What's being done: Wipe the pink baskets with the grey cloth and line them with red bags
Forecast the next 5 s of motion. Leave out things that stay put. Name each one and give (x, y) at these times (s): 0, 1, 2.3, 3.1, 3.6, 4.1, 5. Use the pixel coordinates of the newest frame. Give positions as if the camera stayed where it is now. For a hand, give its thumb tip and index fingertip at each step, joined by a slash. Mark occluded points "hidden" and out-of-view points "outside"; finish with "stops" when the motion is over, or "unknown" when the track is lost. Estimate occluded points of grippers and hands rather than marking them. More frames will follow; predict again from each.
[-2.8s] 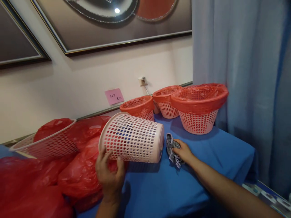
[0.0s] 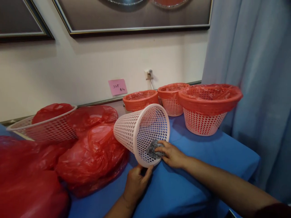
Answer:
grey cloth: (155, 150) (161, 143) (162, 145) (159, 150) (164, 144) (167, 136) (162, 148)
left hand: (152, 166)/(151, 165) (152, 166)/(154, 165) (154, 167)/(157, 165) (157, 168)/(160, 169) (149, 165)/(151, 170) (147, 164)/(148, 170) (147, 162)/(148, 168)
right hand: (164, 158)/(154, 152) (170, 149)/(161, 143) (171, 150)/(162, 143) (171, 156)/(159, 149) (174, 148)/(164, 141) (176, 143)/(168, 135) (173, 150)/(162, 146)

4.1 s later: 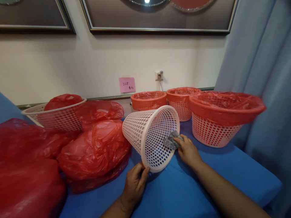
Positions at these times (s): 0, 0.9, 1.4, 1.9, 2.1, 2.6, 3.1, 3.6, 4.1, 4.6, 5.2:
grey cloth: (172, 140) (166, 152) (174, 136) (166, 147) (175, 137) (174, 137) (165, 151) (165, 157) (164, 155) (170, 144) (169, 147)
left hand: (150, 168)/(150, 175) (149, 165)/(150, 172) (152, 168)/(152, 172) (155, 169)/(157, 171) (152, 169)/(152, 174) (147, 166)/(146, 176) (156, 171)/(158, 173) (150, 168)/(151, 177) (157, 171)/(156, 177) (151, 169)/(150, 175) (155, 170)/(156, 173)
right hand: (181, 149)/(173, 139) (177, 157)/(166, 150) (182, 145)/(175, 136) (178, 153)/(168, 143) (183, 145)/(175, 135) (181, 147)/(174, 136) (176, 156)/(166, 145) (175, 161)/(163, 153) (175, 161)/(163, 152) (180, 150)/(171, 140) (180, 152)/(170, 142)

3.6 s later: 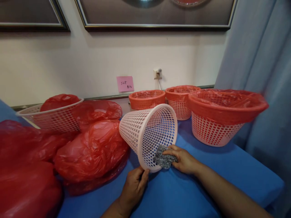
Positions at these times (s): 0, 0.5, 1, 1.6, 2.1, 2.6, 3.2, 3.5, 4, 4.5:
grey cloth: (164, 157) (163, 155) (169, 145) (168, 147) (174, 136) (165, 148) (163, 153) (172, 139) (171, 138) (165, 154)
left hand: (149, 170)/(149, 179) (155, 173)/(155, 179) (149, 171)/(149, 177) (153, 172)/(155, 174) (153, 172)/(154, 179) (154, 172)/(156, 177) (155, 172)/(156, 179) (152, 171)/(152, 176) (153, 170)/(154, 175) (156, 173)/(157, 178)
right hand: (174, 162)/(162, 153) (174, 162)/(162, 153) (179, 150)/(170, 141) (179, 152)/(169, 143) (181, 144)/(174, 134) (177, 154)/(166, 145) (176, 157)/(164, 148) (181, 146)/(173, 136) (180, 146)/(172, 136) (176, 158)/(164, 149)

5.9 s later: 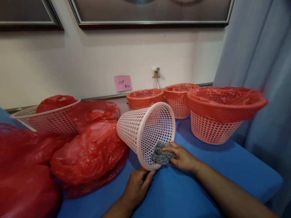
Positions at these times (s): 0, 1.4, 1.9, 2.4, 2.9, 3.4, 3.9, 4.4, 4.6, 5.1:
grey cloth: (162, 154) (173, 132) (173, 133) (162, 157) (168, 142) (168, 142) (167, 145) (167, 147) (161, 162) (164, 154)
left hand: (154, 172)/(155, 177) (147, 170)/(149, 173) (146, 171)/(147, 175) (155, 172)/(157, 172) (145, 169)/(146, 176) (145, 169)/(148, 172) (146, 170)/(148, 174) (146, 170)/(149, 173) (145, 170)/(149, 171) (148, 171)/(150, 174)
right hand: (173, 159)/(161, 150) (180, 142)/(174, 131) (180, 142)/(174, 132) (174, 163)/(160, 156) (178, 147)/(170, 138) (178, 148)/(170, 138) (176, 151)/(169, 142) (176, 153)/(168, 144) (172, 167)/(159, 160) (174, 159)/(164, 150)

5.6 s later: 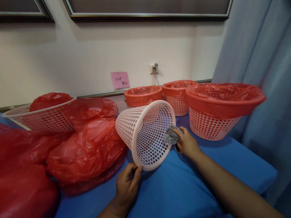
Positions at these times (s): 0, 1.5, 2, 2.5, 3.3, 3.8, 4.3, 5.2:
grey cloth: (171, 136) (165, 151) (164, 152) (167, 146) (166, 147) (165, 151) (166, 150) (165, 152)
left hand: (142, 167)/(142, 172) (147, 169)/(149, 171) (150, 170)/(153, 173) (146, 169)/(146, 175) (154, 172)/(156, 174) (145, 168)/(147, 173) (149, 170)/(151, 175) (148, 169)/(150, 172)
right hand: (178, 143)/(171, 132) (175, 153)/(165, 144) (175, 157)/(163, 148) (175, 149)/(167, 140) (175, 150)/(166, 141) (174, 153)/(164, 144) (175, 154)/(164, 147) (172, 155)/(163, 149)

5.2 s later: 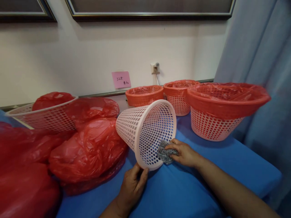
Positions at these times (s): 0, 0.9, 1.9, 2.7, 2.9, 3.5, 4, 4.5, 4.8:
grey cloth: (166, 153) (166, 154) (163, 154) (176, 130) (165, 152) (167, 151) (160, 161) (168, 145) (165, 152)
right hand: (172, 156)/(164, 149) (174, 158)/(164, 150) (171, 159)/(162, 151) (180, 137)/(177, 128) (174, 156)/(164, 150) (175, 154)/(165, 147) (169, 165)/(158, 157) (177, 149)/(168, 142) (175, 157)/(164, 150)

